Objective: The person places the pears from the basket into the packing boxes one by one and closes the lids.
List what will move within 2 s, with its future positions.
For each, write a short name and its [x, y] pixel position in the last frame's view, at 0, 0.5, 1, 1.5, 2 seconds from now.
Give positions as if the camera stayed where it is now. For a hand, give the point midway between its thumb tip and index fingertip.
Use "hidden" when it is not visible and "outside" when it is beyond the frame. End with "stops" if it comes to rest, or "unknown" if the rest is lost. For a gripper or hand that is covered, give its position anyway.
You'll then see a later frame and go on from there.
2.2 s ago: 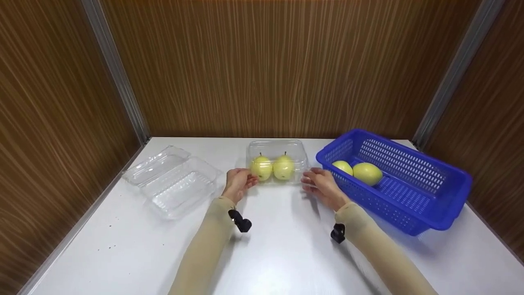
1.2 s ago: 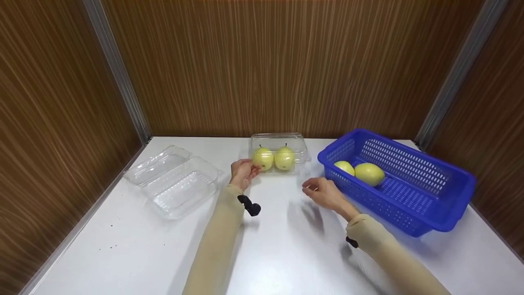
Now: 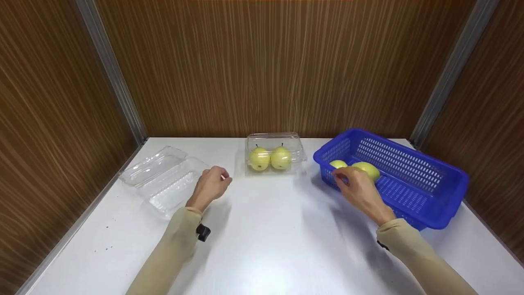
clear plastic clamshell box: [168, 183] [168, 183] [168, 182] [169, 180] [181, 182]
left hand: [234, 177] [208, 188] [188, 201] [190, 202] [218, 204]

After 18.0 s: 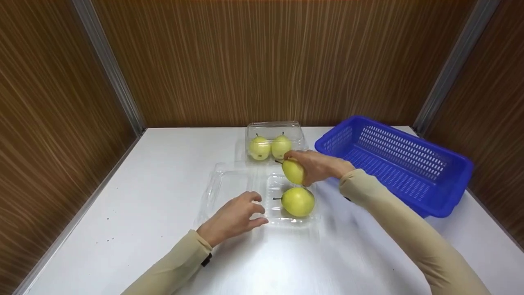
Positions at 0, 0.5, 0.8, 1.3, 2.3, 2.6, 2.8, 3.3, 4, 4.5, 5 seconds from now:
clear plastic clamshell box: hidden [259, 197] [260, 197] [260, 197] [260, 197] [261, 197] [261, 195] [262, 189] [274, 187] [281, 186] [284, 188]

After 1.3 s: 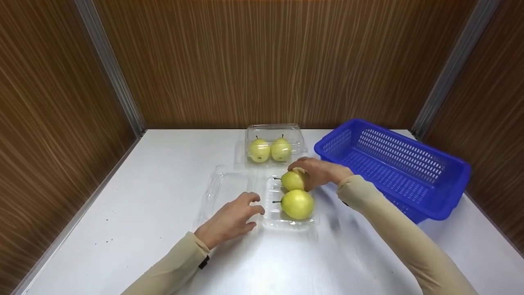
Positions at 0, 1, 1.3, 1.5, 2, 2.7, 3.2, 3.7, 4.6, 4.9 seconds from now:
clear plastic clamshell box: [260, 199] [260, 199] [261, 199] [261, 197] [262, 191] [274, 189] [281, 188] [284, 190] [275, 189] [272, 186]
yellow pear: [297, 205] [297, 205] [297, 205] [297, 205] [297, 205] [297, 205] [297, 205] [297, 205] [281, 204] [276, 202]
left hand: [264, 216] [241, 206] [223, 206] [211, 199] [211, 181] [259, 170] [278, 172] [299, 192] [285, 220] [277, 215]
right hand: [300, 179] [301, 178] [303, 177] [305, 176] [306, 175] [306, 174] [306, 172] [313, 162] [315, 168] [317, 173]

